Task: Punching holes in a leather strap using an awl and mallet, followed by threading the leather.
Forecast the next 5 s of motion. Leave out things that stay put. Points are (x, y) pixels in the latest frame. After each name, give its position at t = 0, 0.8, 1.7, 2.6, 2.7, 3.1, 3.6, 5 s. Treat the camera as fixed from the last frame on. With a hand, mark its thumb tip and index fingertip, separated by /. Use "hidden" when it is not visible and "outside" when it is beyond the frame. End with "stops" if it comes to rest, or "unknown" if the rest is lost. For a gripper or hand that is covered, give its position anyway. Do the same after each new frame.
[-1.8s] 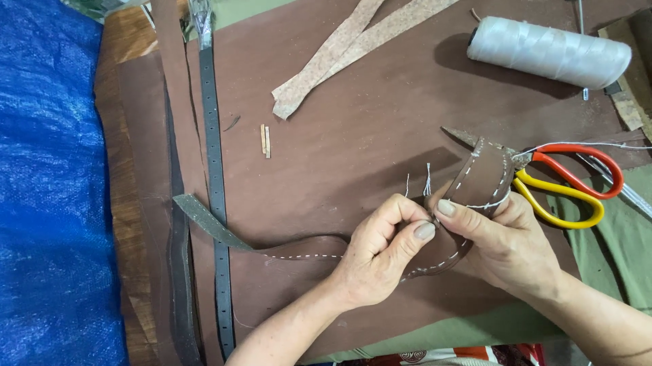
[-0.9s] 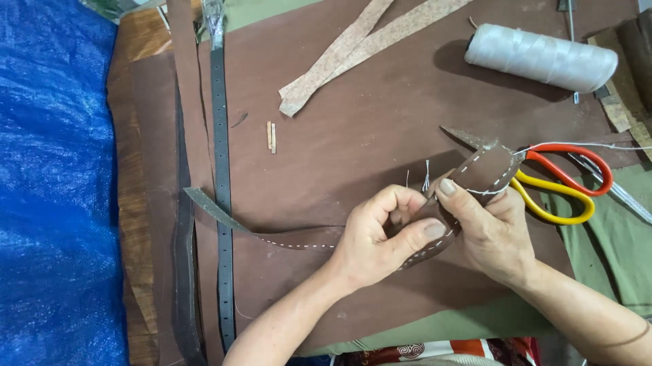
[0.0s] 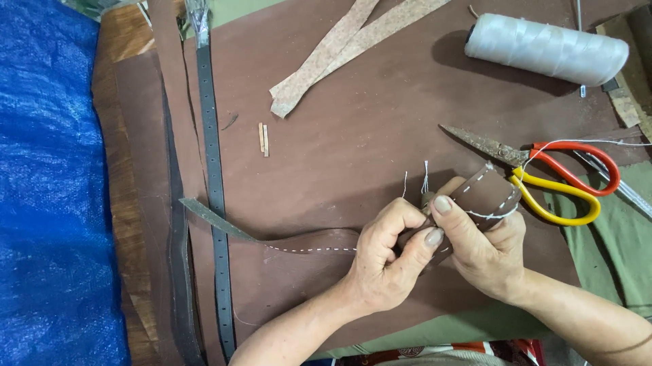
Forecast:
brown leather strap with white stitching: (413, 242) (416, 248) (398, 235) (391, 237) (392, 238) (399, 235) (397, 237) (393, 241)
long white thread: (555, 141) (579, 143) (612, 164) (603, 159) (607, 160) (649, 165) outside outside
left hand: (431, 236)/(424, 238) (437, 242)/(433, 246) (424, 205)/(425, 190) (413, 198)/(416, 182) (414, 198)/(417, 182) (421, 196)/(425, 180) (421, 193)/(421, 185) (417, 202)/(422, 183)
right hand: (441, 206)/(434, 210) (465, 195)/(446, 213) (472, 193)/(460, 223) (466, 210)/(458, 205) (472, 214)/(459, 202) (491, 198)/(447, 190) (436, 178)/(417, 183) (436, 178)/(423, 179)

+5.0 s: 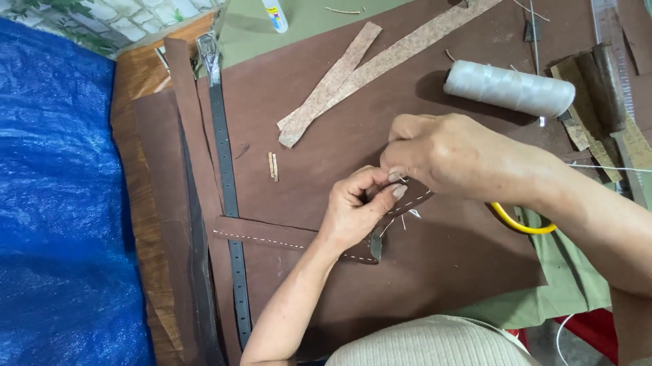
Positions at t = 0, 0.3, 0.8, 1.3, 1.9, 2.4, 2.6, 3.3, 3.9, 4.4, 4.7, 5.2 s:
brown leather strap with white stitching: (381, 226) (381, 216) (375, 216) (370, 210) (372, 230) (373, 231) (376, 232) (354, 210) (366, 213) (354, 206) (355, 203) (370, 209)
wooden-handled awl: hidden (420, 219) (420, 219) (415, 207) (425, 252) (430, 252) (423, 250) (417, 245) (412, 241) (398, 228) (416, 249) (422, 252)
long white thread: (576, 166) (585, 170) (541, 166) (489, 165) stops
left hand: (398, 194)/(401, 180) (393, 189)/(395, 192) (380, 178)/(384, 184) (364, 168)/(369, 175) (378, 189)/(383, 194) (380, 189)/(388, 195) (379, 189)/(375, 186) (372, 199)/(362, 191) (391, 203)/(384, 192) (376, 188)/(371, 184) (382, 190)/(378, 184) (370, 192)/(385, 179)
right hand: (410, 174)/(401, 175) (388, 177)/(396, 173) (381, 141)/(384, 135) (393, 209)/(400, 186) (425, 230)/(396, 226) (432, 231)/(403, 231) (423, 228)/(392, 222) (398, 235)/(385, 206) (407, 222)/(385, 201) (400, 227)/(384, 193) (406, 221)/(381, 192) (407, 210)/(403, 246)

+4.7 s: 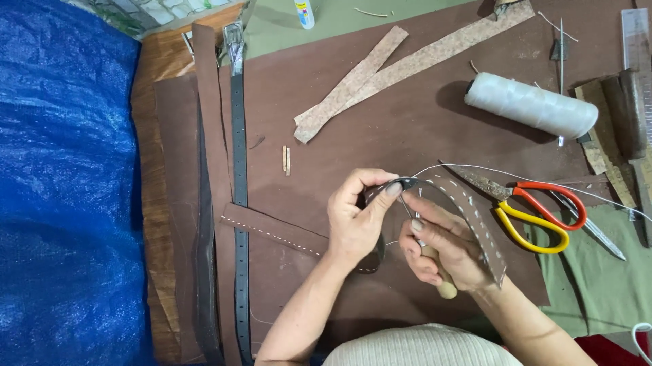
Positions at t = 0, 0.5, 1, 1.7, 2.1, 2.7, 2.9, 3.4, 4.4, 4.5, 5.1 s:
brown leather strap with white stitching: (371, 199) (386, 207) (378, 206) (388, 226) (381, 234) (378, 233) (380, 237) (396, 224) (370, 202) (371, 204) (379, 210)
wooden-handled awl: (428, 251) (435, 255) (434, 254) (439, 224) (435, 232) (452, 270) hidden hidden (466, 218) (461, 217) (452, 211)
left hand: (400, 189)/(396, 182) (387, 190)/(404, 178) (391, 193)/(399, 184) (393, 188)/(403, 185) (402, 195)/(401, 202) (387, 188)/(388, 196) (393, 187)/(396, 191) (430, 222)/(388, 177) (397, 190)/(398, 182) (398, 190)/(400, 186) (407, 200)/(404, 195)
right hand: (420, 222)/(398, 192) (423, 211)/(415, 247) (422, 221)/(399, 221) (418, 222)/(413, 238) (419, 228)/(408, 224) (424, 231)/(399, 207) (421, 225)/(396, 218) (425, 211)/(406, 203) (431, 199)/(430, 191) (424, 201)/(427, 191) (429, 196)/(430, 200)

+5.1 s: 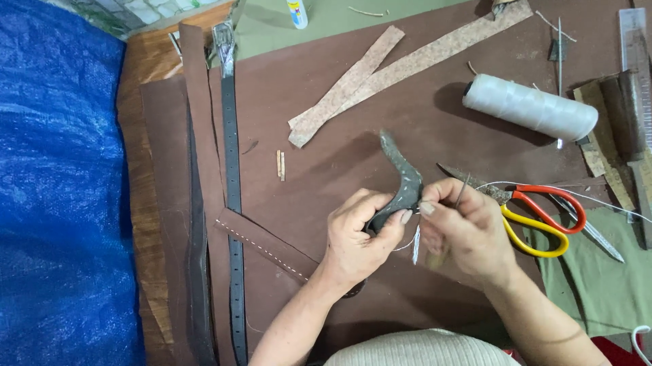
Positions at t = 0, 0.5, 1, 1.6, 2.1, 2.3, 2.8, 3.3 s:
wooden-handled awl: (448, 222) (460, 218) (447, 218) (452, 217) (453, 214) (475, 200) (455, 215) (482, 205)
long white thread: (507, 183) (502, 181) (508, 182) (507, 184) (504, 182) (539, 185) (509, 183) (474, 187)
left hand: (403, 212)/(400, 208) (394, 201)/(392, 198) (404, 207)/(403, 206) (400, 207)/(394, 205) (404, 210)/(399, 209) (404, 211)/(399, 210) (400, 214)/(394, 206) (391, 209)/(385, 203)
right hand: (425, 207)/(426, 211) (436, 203)/(430, 202) (429, 195)/(426, 204) (447, 185)/(432, 190) (423, 199)/(422, 201) (463, 173)/(463, 172) (419, 212)/(421, 201) (456, 201)/(456, 167)

